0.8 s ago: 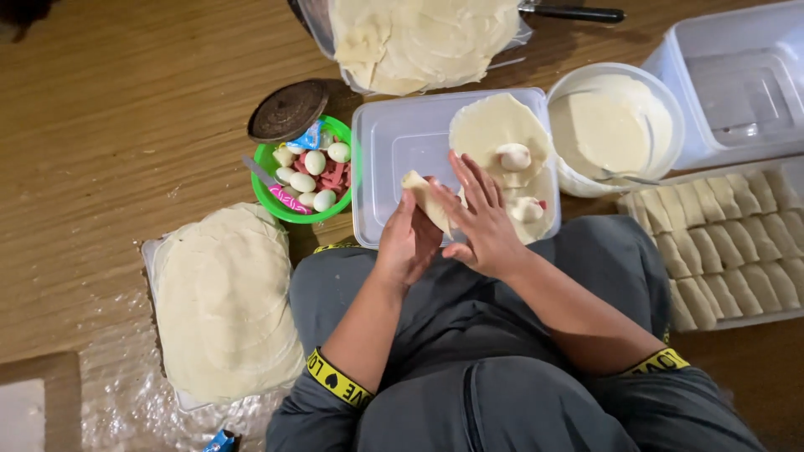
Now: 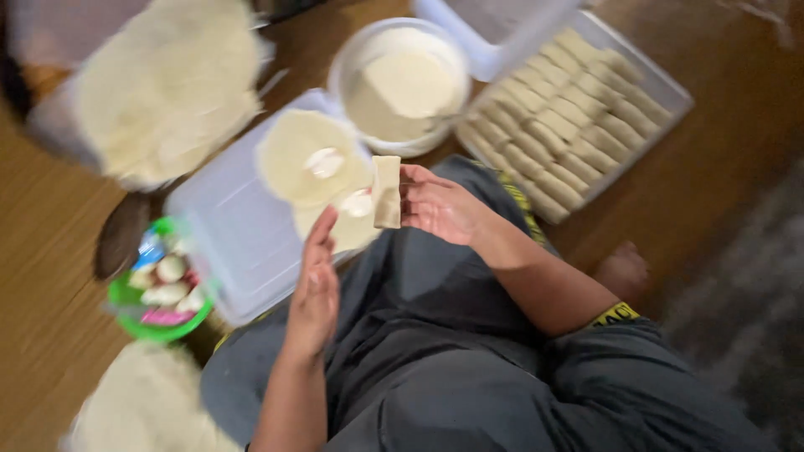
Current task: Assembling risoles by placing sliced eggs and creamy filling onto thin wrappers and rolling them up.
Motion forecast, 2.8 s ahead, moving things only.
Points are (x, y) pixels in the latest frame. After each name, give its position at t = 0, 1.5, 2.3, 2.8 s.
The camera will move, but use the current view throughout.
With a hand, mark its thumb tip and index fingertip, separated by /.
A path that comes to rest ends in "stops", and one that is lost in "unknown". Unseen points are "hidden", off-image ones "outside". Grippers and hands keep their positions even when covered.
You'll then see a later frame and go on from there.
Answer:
thin round wrapper with egg and cream filling: (309, 157) (309, 157) (299, 190) (289, 193)
left hand: (312, 271)/(335, 209) (320, 300)/(305, 298) (325, 204)/(315, 203) (309, 230)/(307, 232)
right hand: (402, 191)/(383, 167) (390, 185)/(389, 182) (343, 190)/(336, 187) (333, 215)/(318, 200)

